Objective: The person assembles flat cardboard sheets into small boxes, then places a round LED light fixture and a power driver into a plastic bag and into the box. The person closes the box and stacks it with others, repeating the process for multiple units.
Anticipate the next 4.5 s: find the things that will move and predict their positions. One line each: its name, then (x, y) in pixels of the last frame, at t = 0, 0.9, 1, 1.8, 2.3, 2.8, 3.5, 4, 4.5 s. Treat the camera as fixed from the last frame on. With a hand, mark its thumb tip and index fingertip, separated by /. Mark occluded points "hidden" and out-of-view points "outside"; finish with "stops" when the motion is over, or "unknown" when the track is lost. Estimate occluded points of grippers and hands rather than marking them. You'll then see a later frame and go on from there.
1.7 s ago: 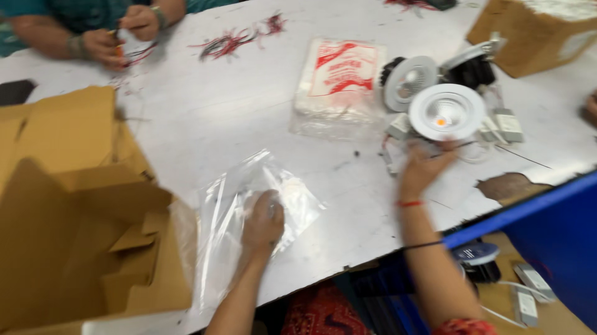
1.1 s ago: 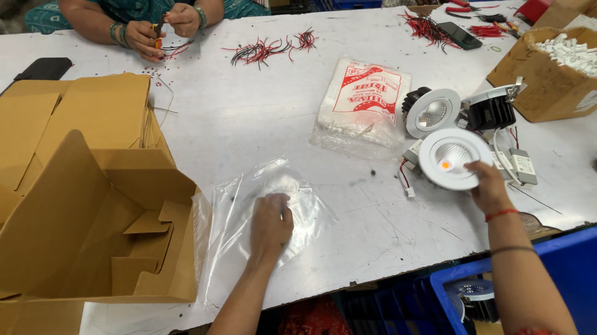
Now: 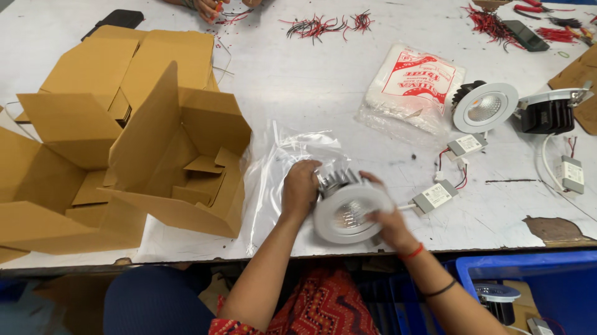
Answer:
round white LED downlight: (352, 210) (350, 191) (350, 191) (359, 203) (378, 175) (359, 179) (343, 178) (321, 201) (311, 192)
grey power driver with wires: (435, 195) (441, 221) (441, 221) (441, 221) (441, 221) (448, 237) (441, 244) (437, 251) (424, 251)
clear plastic bag: (294, 177) (288, 175) (290, 177) (300, 134) (318, 162) (311, 154) (306, 174) (300, 186) (310, 170)
left hand: (311, 173)/(317, 163) (316, 156)/(320, 156) (316, 153)/(317, 150) (356, 188)/(360, 178) (330, 197)/(322, 199) (324, 189)/(321, 187) (361, 221)/(352, 214) (313, 175)/(303, 172) (380, 195)/(370, 193)
right hand: (368, 218)/(362, 176) (371, 193)/(356, 194) (370, 192)/(359, 190) (377, 193)/(374, 174) (403, 178)/(373, 174) (378, 182)/(360, 183) (361, 181)/(363, 171) (326, 210)/(346, 178) (334, 205)/(336, 191)

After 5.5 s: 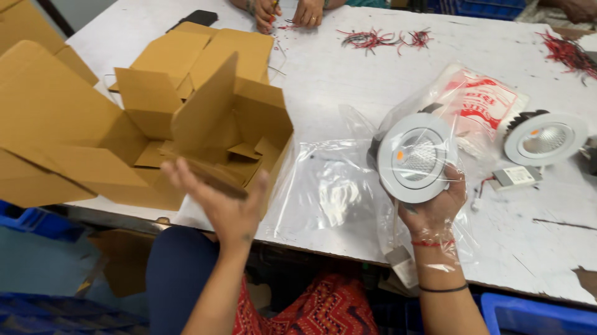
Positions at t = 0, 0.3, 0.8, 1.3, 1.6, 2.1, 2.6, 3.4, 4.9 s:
round white LED downlight: (415, 158) (369, 153) (307, 114) (305, 132) (315, 133) (309, 118) stops
grey power driver with wires: (403, 266) (344, 249) (327, 189) (329, 215) (329, 215) (363, 114) (322, 124) (333, 135) (341, 108)
clear plastic bag: (424, 167) (375, 139) (316, 121) (316, 140) (325, 141) (307, 127) (297, 126) (310, 118) (310, 118)
clear plastic bag: (326, 191) (326, 191) (326, 191) (326, 191) (326, 191) (326, 191) (326, 191) (326, 191) (306, 179)
open brown cardboard box: (233, 140) (267, 144) (307, 114) (311, 112) (313, 100) stops
left hand: (256, 176)/(182, 160) (228, 163)/(208, 135) (260, 122)/(257, 103) (257, 119)/(243, 90) (293, 141)/(290, 113) (332, 162)/(310, 139) (323, 157)/(310, 147) (320, 153)/(314, 150) (336, 202)/(329, 173)
right hand: (444, 165)/(418, 139) (390, 162)/(383, 123) (296, 139)/(293, 105) (300, 151)/(302, 140) (332, 224)/(358, 185) (385, 126)/(382, 116) (327, 133)/(339, 134) (348, 135)/(345, 133) (339, 198)/(352, 179)

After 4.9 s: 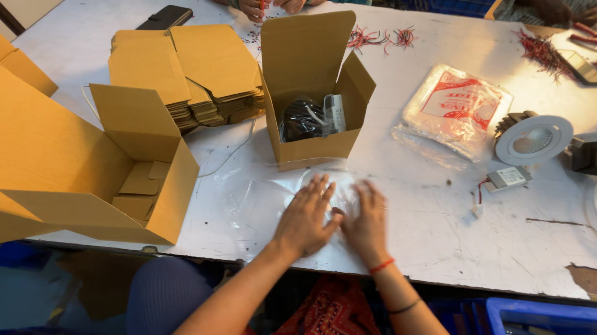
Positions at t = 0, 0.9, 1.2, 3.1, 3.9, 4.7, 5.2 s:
round white LED downlight: hidden outside outside outside (519, 219) (441, 214) (381, 265)
grey power driver with wires: hidden hidden hidden outside outside (468, 315) outside
clear plastic bag: (312, 207) (299, 216) (318, 224) (333, 203) (327, 206) (302, 204) (295, 197)
left hand: (335, 216)/(326, 184) (350, 236)/(344, 200) (353, 221)/(345, 212) (354, 241)/(362, 223) (340, 236)/(351, 206) (329, 214)/(338, 203) (338, 214)/(344, 206)
right hand: (338, 210)/(351, 190) (364, 214)/(363, 195) (352, 222)/(358, 231) outside (525, 242)/(531, 219) (471, 238)/(439, 197) (409, 283)/(398, 261)

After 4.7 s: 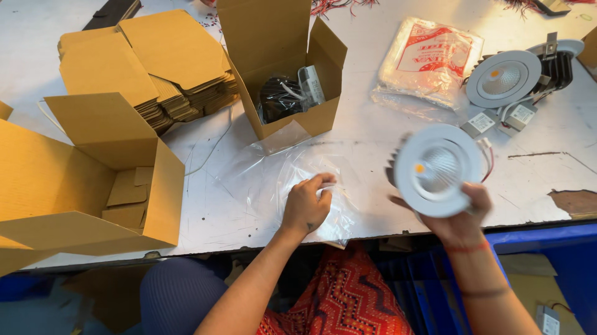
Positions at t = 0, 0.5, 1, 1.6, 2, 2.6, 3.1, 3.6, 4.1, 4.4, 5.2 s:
round white LED downlight: (437, 170) (384, 231) (382, 242) (390, 242) (361, 239) (406, 210) (395, 195) (339, 219) (360, 210) (394, 226) (356, 216)
grey power driver with wires: (471, 262) (400, 309) (398, 299) (395, 286) (395, 283) (387, 283) (385, 282) (373, 274) (360, 265) (369, 275) hidden
clear plastic bag: (297, 186) (288, 180) (315, 187) (321, 167) (308, 177) (334, 156) (327, 175) (252, 210) (278, 178) (279, 163) (286, 187)
left hand: (325, 192)/(332, 179) (334, 190)/(338, 182) (352, 193)/(356, 176) (389, 224)/(390, 196) (396, 230)/(404, 202) (335, 206)/(331, 209) (358, 227)/(351, 228) (323, 229)/(301, 212) (288, 188)/(283, 180) (301, 188)/(296, 186) (301, 177)/(295, 189)
right hand: (466, 189)/(430, 156) (413, 244)/(399, 225) (377, 274)/(391, 212) (381, 246)/(390, 201) (383, 243)/(396, 195) (435, 214)/(397, 195) (416, 202)/(390, 190) (346, 233)/(367, 189) (383, 216)/(364, 200) (423, 230)/(381, 209) (356, 236)/(369, 186)

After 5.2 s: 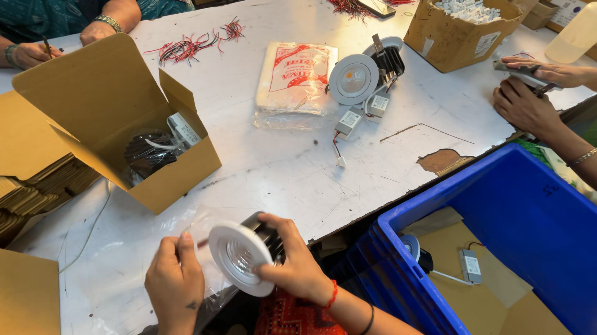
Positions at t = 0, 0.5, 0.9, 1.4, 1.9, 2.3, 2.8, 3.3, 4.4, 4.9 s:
round white LED downlight: (246, 256) (244, 255) (259, 244) (265, 235) (268, 234) (255, 222) (222, 243) (205, 268) (289, 186) (351, 203)
grey power driver with wires: hidden hidden (297, 282) (288, 285) (278, 302) (273, 309) hidden hidden (275, 288) (290, 285)
clear plastic bag: (177, 251) (153, 245) (178, 204) (198, 202) (183, 208) (179, 228) (166, 297) (195, 251) (297, 200) (347, 191)
open brown cardboard box: (26, 293) (26, 293) (26, 293) (26, 293) (26, 293) (26, 293) (26, 293) (26, 293) (26, 293) outside
left hand: (189, 236)/(190, 249) (262, 264)/(256, 268) (203, 257)/(201, 259) (227, 233)/(198, 230) (221, 263)/(217, 268) (235, 260)/(228, 266) (253, 281)/(246, 285) (278, 251)/(274, 248) (260, 318)/(258, 316) (75, 329)/outside
right hand: (259, 272)/(261, 217) (260, 270)/(251, 218) (290, 230)/(276, 212) (293, 230)/(282, 215) (298, 224)/(264, 217) (281, 218)/(258, 209) (242, 246)/(251, 218) (227, 274)/(230, 232) (314, 206)/(293, 178) (323, 221)/(313, 196)

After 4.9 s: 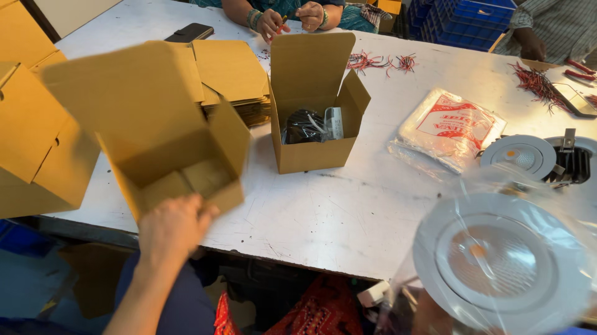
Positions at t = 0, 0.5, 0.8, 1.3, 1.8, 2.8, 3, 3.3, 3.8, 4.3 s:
round white LED downlight: (499, 265) (398, 210) (344, 189) (332, 197) (340, 204) (324, 200) (323, 199) (308, 206) (295, 216) hidden
grey power driver with wires: (375, 294) (378, 288) (391, 276) (372, 271) (384, 280) (456, 256) (419, 167) (313, 176) (328, 172) (315, 171)
clear plastic bag: (490, 251) (408, 226) (365, 204) (362, 216) (361, 212) (334, 208) (336, 207) (321, 213) (302, 221) hidden
open brown cardboard box: (163, 154) (344, 182) (343, 169) (344, 161) (325, 162) stops
left hand: (216, 211)/(197, 207) (338, 267)/(326, 251) (350, 259)/(335, 257) (345, 250)/(333, 239) (349, 250)/(338, 223) (363, 256)/(337, 227) (367, 253)/(344, 224) (355, 252)/(354, 209) (348, 236)/(347, 220) (355, 268)/(348, 253)
right hand: (450, 262)/(439, 233) (370, 254)/(409, 216) (340, 232)/(348, 182) (348, 231)/(337, 198) (366, 234)/(370, 230) (441, 266)/(477, 248) (402, 179)/(437, 154) (330, 181)/(322, 173) (287, 195)/(292, 195) (299, 211)/(297, 206)

